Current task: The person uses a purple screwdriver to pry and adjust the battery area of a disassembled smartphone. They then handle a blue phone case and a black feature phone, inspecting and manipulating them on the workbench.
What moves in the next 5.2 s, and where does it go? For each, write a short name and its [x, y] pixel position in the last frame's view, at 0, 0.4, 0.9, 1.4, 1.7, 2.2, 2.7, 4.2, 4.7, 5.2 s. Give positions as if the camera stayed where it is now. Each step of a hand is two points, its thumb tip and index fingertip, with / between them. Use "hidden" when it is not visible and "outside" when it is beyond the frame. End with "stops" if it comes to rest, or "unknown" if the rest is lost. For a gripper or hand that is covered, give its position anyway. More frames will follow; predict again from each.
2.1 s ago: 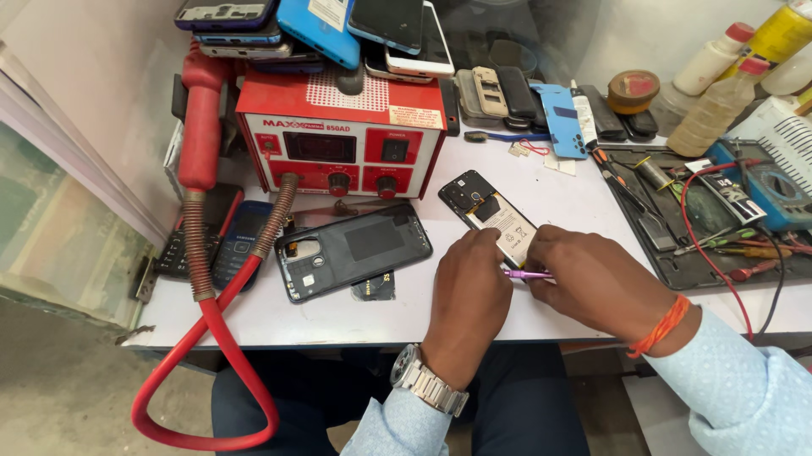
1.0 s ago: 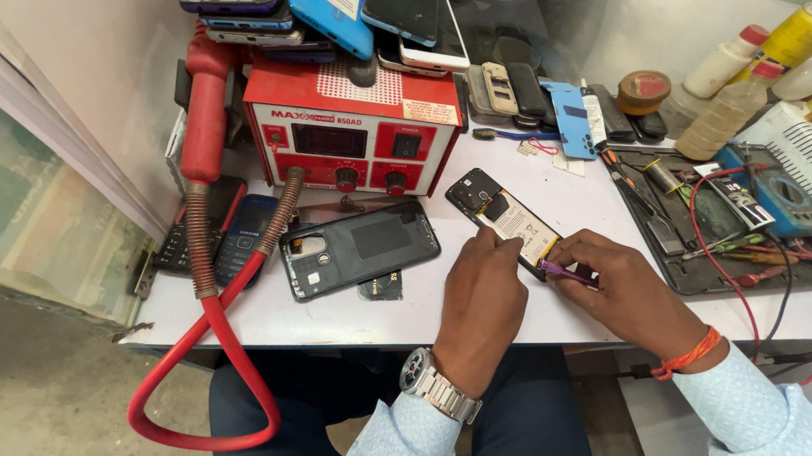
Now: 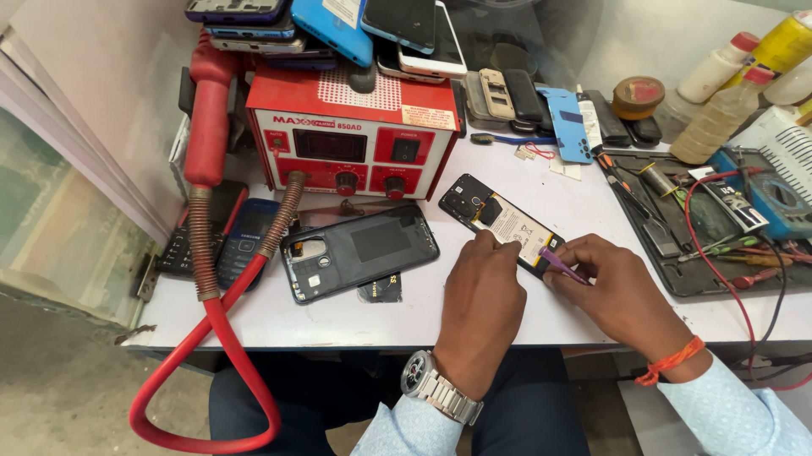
purple screwdriver: [562, 266] [566, 268] [569, 260] [579, 256] [586, 261] [603, 262] [607, 253] [629, 265] stops
left hand: [503, 274]/[512, 260] [507, 275]/[516, 261] [510, 276]/[521, 258] [511, 276]/[523, 253] [512, 273]/[525, 251] [517, 270]/[531, 247] [529, 270]/[539, 254] [545, 286]/[542, 275] [550, 329]/[555, 316] [557, 328]/[562, 319]
right hand: [549, 279]/[556, 267] [556, 281]/[562, 266] [555, 278]/[568, 267] [563, 281]/[559, 277] [560, 281]/[561, 278] [574, 275]/[569, 266] [579, 258]/[570, 261] [606, 274]/[597, 264] [606, 278]/[597, 270] [609, 282]/[599, 270]

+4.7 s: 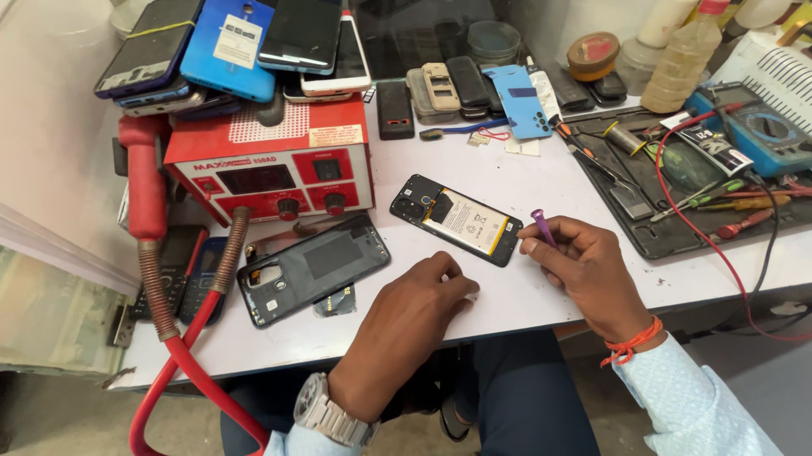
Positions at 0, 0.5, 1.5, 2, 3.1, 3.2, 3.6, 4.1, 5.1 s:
purple screwdriver: [546, 232] [547, 234] [597, 196] [603, 202] [604, 204] [604, 204] [604, 204] [595, 209] [570, 220]
left hand: [464, 305]/[470, 292] [469, 303]/[474, 294] [518, 195]/[519, 187] [515, 188]/[517, 183] [518, 188]/[516, 182] unknown
right hand: [526, 248]/[520, 241] [527, 251]/[519, 241] [599, 192]/[580, 189] [599, 202]/[580, 194] [595, 205]/[583, 193] [595, 206]/[582, 192] [594, 204]/[581, 191] [593, 206]/[575, 205] [552, 218]/[547, 225]

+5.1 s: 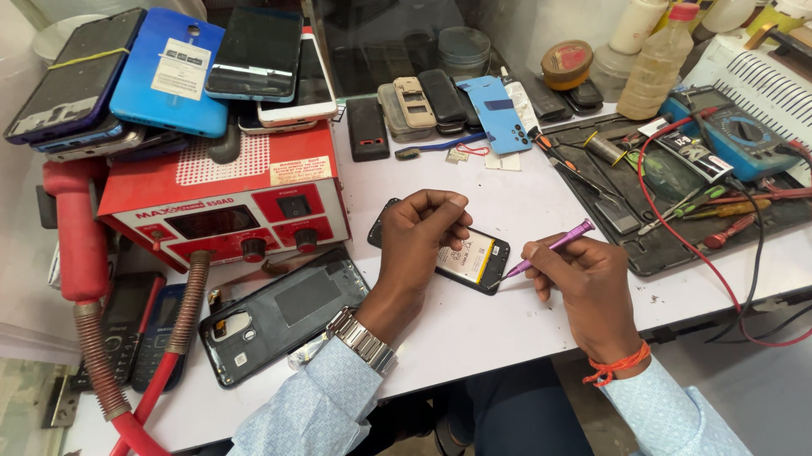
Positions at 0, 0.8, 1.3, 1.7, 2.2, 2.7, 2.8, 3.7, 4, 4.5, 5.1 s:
purple screwdriver: [548, 251] [545, 251] [543, 250] [544, 250] [545, 249] [546, 250] [545, 250] [547, 256] [528, 241] [523, 249] [510, 243]

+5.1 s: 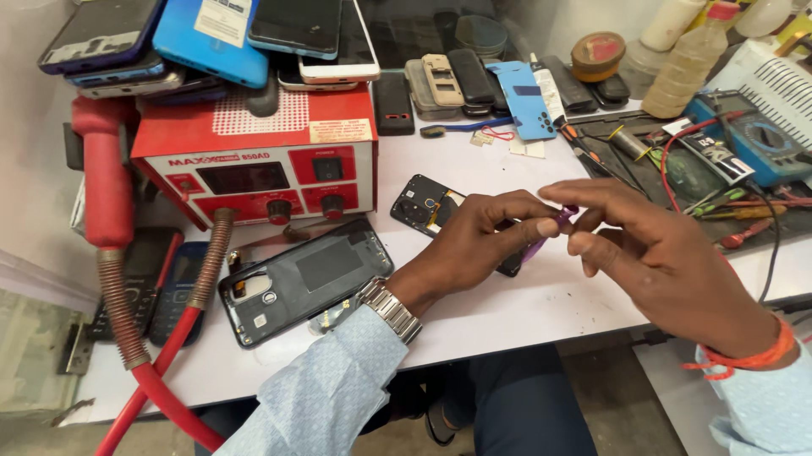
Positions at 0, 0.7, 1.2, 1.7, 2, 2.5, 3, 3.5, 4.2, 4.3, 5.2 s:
purple screwdriver: [549, 231] [571, 229] [552, 230] [553, 229] [547, 221] [546, 218] [554, 227] [549, 234] [548, 232] [546, 235] [659, 225]
opened smartphone with exposed battery: [453, 223] [453, 223] [453, 223] [453, 223] [453, 223] [453, 223] [453, 223] [446, 213] [450, 213] [449, 212] [417, 187]
left hand: [556, 229]/[566, 228] [551, 261]/[549, 246] [536, 266]/[539, 246] [533, 261]/[525, 252] [533, 266]/[527, 249] [527, 264]/[525, 248] [524, 265]/[523, 247] [519, 263]/[521, 247] [513, 261]/[514, 248] [512, 263]/[515, 249] [499, 162]/[476, 190]
right hand: [578, 240]/[559, 198] [547, 237]/[564, 205] [549, 233]/[551, 224] [544, 240]/[533, 229] [529, 234]/[543, 224] [526, 231]/[539, 226] [541, 230]/[540, 223] [548, 234]/[530, 228] [535, 233]/[524, 231] [530, 236]/[525, 234] [699, 204]/[674, 203]

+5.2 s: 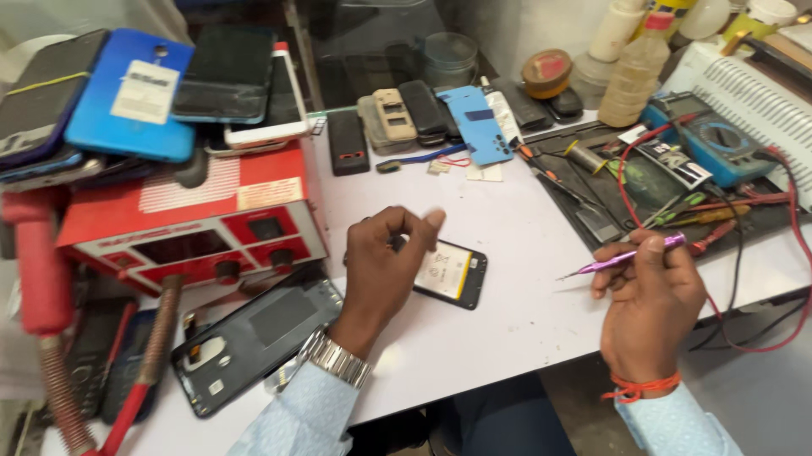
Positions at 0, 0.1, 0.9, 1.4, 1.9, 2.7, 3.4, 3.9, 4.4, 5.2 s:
purple screwdriver: [622, 258] [629, 253] [483, 142] [464, 130] [454, 123] [460, 121] [448, 117] [397, 102] [365, 96] [491, 122]
left hand: [448, 218]/[431, 244] [478, 243]/[450, 250] [482, 160]/[471, 171] [465, 150]/[457, 163] [459, 146]/[451, 160] [464, 145]/[454, 161] [455, 138]/[444, 154] [415, 118]/[417, 138] [383, 111]/[392, 130] [463, 160]/[465, 144]
right hand: [656, 237]/[634, 235] [664, 240]/[640, 234] [601, 188]/[606, 163] [588, 158]/[587, 150] [580, 210]/[563, 178] [574, 214]/[574, 193] [640, 249]/[632, 236] [598, 266]/[598, 233] [416, 259]/[430, 196] [483, 201]/[475, 180]

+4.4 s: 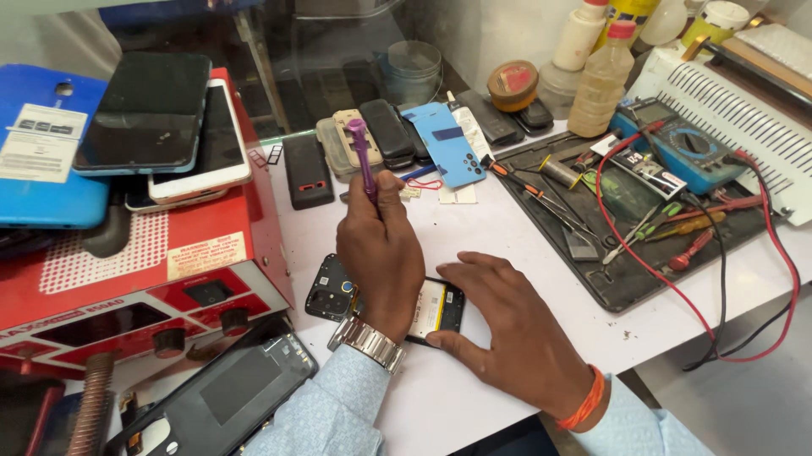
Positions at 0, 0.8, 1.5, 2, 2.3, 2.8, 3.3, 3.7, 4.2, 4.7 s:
purple screwdriver: [364, 162] [524, 197] [503, 224] [475, 254] [450, 276] [460, 261] [466, 273] [466, 273] hidden hidden
dark blue phone back cover: [216, 399] [216, 399] [216, 399] [233, 360] [233, 359] [239, 361] [338, 358] [411, 319] [445, 249] [440, 253]
left hand: [385, 174]/[394, 191] [486, 232]/[485, 211] [302, 409]/[280, 384] [236, 418]/[223, 403] [233, 418]/[230, 406] [229, 430]/[225, 428] [331, 431]/[318, 413] [394, 395]/[385, 371] [345, 351]/[337, 331] [338, 340]/[291, 287]
right hand: [434, 342]/[445, 268] [512, 279]/[495, 248] [495, 251]/[490, 256] [477, 270]/[460, 217] [463, 284]/[439, 241] [477, 280]/[451, 238] [468, 341]/[458, 276] [462, 342]/[447, 318] [479, 289]/[490, 268] [480, 292]/[492, 257]

